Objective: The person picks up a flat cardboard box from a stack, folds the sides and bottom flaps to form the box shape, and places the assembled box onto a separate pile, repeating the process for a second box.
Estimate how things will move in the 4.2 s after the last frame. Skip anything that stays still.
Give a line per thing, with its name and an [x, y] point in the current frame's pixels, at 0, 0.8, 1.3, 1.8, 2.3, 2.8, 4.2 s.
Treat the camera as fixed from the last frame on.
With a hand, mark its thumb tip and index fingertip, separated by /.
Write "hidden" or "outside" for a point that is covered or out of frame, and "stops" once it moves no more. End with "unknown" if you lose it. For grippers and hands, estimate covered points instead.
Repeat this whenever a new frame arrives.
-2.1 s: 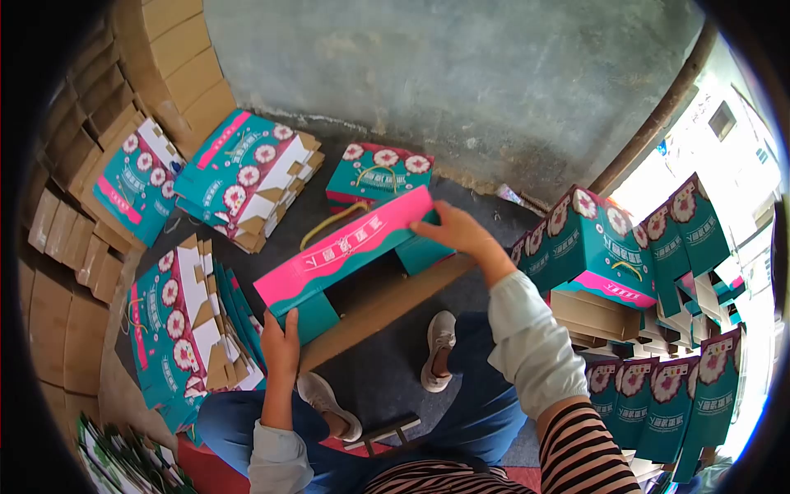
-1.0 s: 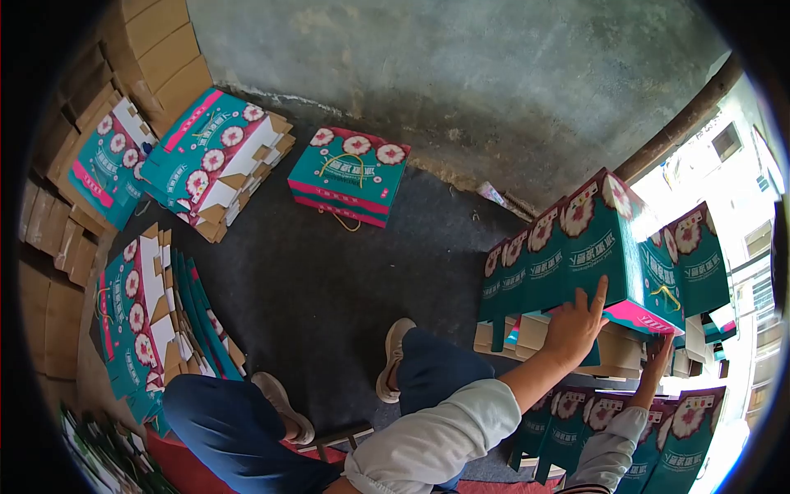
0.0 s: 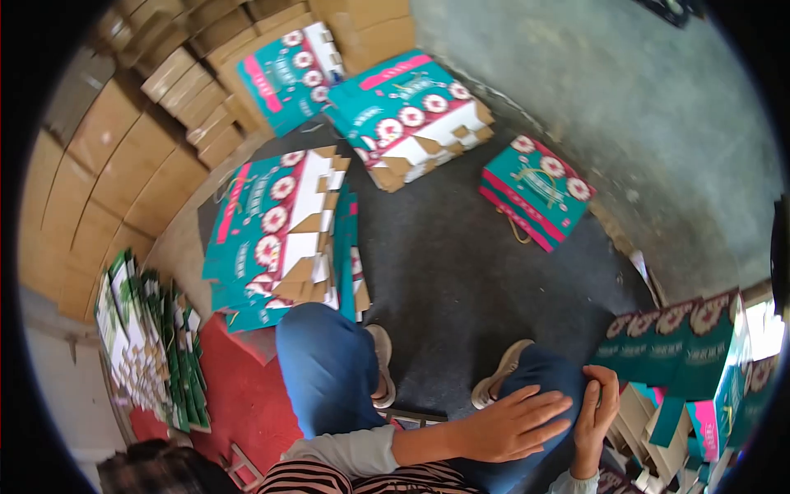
teal and pink gift box: [272, 220] [272, 220] [274, 221] [271, 225] [343, 207] [454, 317] [480, 343]
left hand: [539, 448]/[567, 418] [306, 283]/[280, 268] [321, 253]/[290, 244] [289, 252]/[282, 239] [205, 220]/[211, 220] [397, 365]/[402, 350] [429, 380]/[427, 358]
right hand: [598, 380]/[592, 371] [481, 373]/[487, 354] [480, 365]/[487, 350] [488, 378]/[494, 360] [459, 351]/[467, 318] [525, 301]/[503, 291] [522, 327]/[557, 289]

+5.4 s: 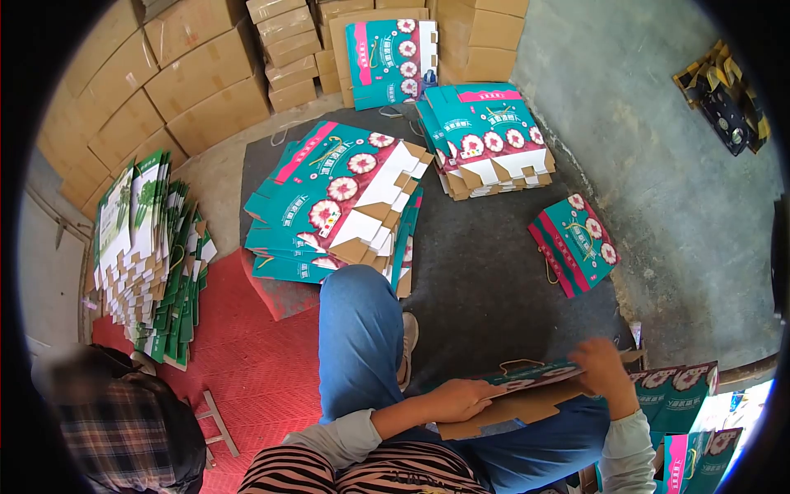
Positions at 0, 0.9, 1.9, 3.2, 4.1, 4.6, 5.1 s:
teal and pink gift box: [531, 393] [549, 297] [527, 302] [535, 304] [544, 318] [524, 310] [487, 293]
left hand: [489, 403]/[506, 389] [491, 318]/[475, 287] [520, 306]/[524, 258] [519, 329]/[538, 288] [530, 335]/[546, 289] [515, 394]/[510, 371] [488, 373]/[475, 354]
right hand: [581, 373]/[575, 352] [569, 313]/[561, 316] [566, 317]/[566, 307] [566, 308]/[565, 303] [560, 334]/[558, 324] [551, 313]/[550, 299] [530, 295]/[528, 283]

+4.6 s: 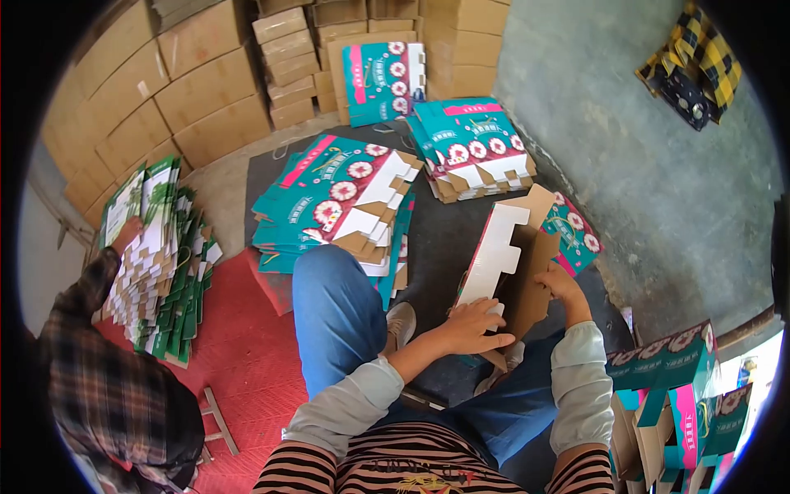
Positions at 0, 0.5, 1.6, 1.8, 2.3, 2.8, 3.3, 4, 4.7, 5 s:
teal and pink gift box: [509, 272] [474, 256] [484, 252] [477, 245] [473, 239] [475, 239] [482, 242] [479, 251] [525, 274] [538, 282]
bunch of flat teal box blanks: [337, 198] [337, 198] [337, 198] [333, 198] [336, 206] [325, 209] [328, 210] [335, 203] stops
left hand: [509, 339]/[502, 326] [481, 319]/[468, 308] [267, 234]/[257, 230] [256, 210]/[238, 209] [259, 219]/[259, 224] [264, 236]/[254, 254] [268, 236]/[262, 250] [332, 294]/[338, 300] [377, 271]/[397, 284] [418, 262]/[428, 275]
right hand: [535, 278]/[533, 268] [513, 259]/[510, 250] [538, 254]/[541, 246] [524, 244]/[529, 238] [515, 238]/[523, 231] [519, 241]/[527, 234] [525, 243]/[535, 233] [522, 258]/[524, 249] [555, 278]/[554, 271] [564, 291]/[563, 283]

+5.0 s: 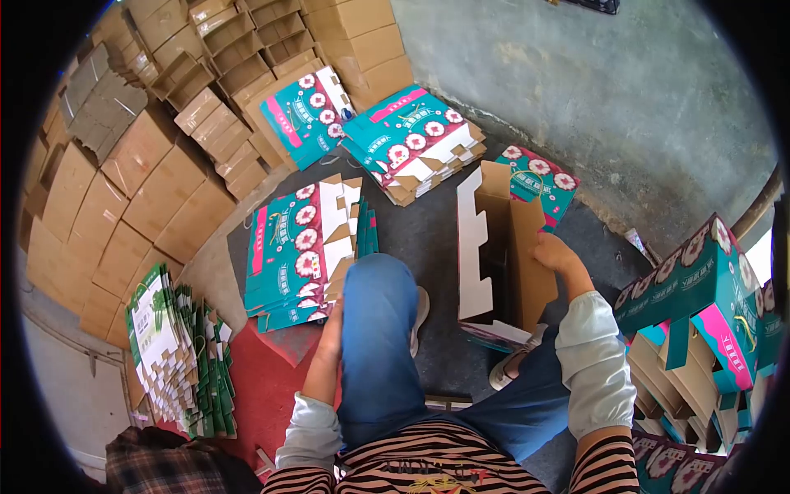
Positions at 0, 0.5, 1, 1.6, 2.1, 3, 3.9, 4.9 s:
left hand: [347, 291]/[371, 296] [444, 335]/[432, 291] [448, 338]/[444, 311] [164, 351]/[148, 285] [157, 355]/[143, 288] [155, 354]/[137, 292] [146, 380]/[119, 323] [133, 374]/[121, 344]
right hand: [530, 253]/[528, 244] [541, 256]/[539, 257] [551, 263]/[559, 263] [514, 326]/[507, 273] [488, 382]/[473, 338] [465, 391]/[443, 361] [540, 406]/[544, 292] [386, 408]/[388, 228]

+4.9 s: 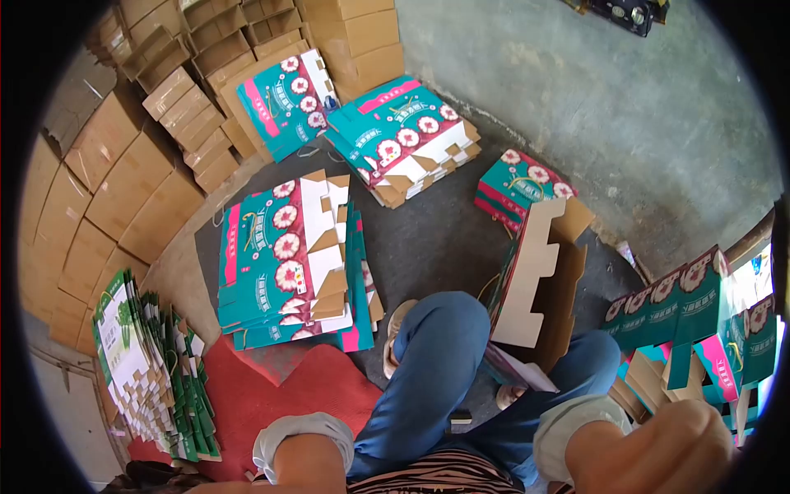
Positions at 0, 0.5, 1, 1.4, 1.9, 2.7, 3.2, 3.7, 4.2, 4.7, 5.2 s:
teal and pink gift box: [537, 287] [537, 287] [537, 287] [539, 288] [540, 292] [518, 290] [508, 285] [506, 289] [514, 287] [511, 283] [502, 291]

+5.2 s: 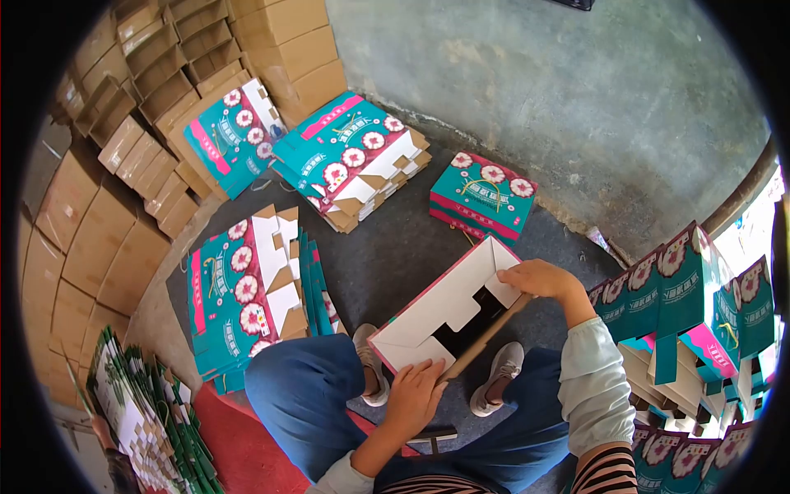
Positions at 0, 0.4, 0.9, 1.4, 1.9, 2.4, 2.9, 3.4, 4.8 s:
teal and pink gift box: [454, 315] [449, 308] [456, 312] [453, 317] [454, 332] [454, 289] [455, 308] [457, 331] [480, 340]
left hand: [441, 386]/[441, 360] [437, 357]/[425, 331] [456, 373]/[445, 343] [405, 348]/[382, 329] [366, 343]/[393, 343] [385, 349]/[380, 327] [362, 342]/[372, 336] [410, 356]/[394, 332] [432, 358]/[417, 349]
right hand: [500, 277]/[508, 285] [491, 306]/[484, 266] [491, 341]/[480, 302] [505, 282]/[513, 264] [525, 250]/[517, 268] [552, 255]/[537, 270] [542, 282]/[530, 289] [512, 291]/[517, 286] [534, 279]/[535, 303]

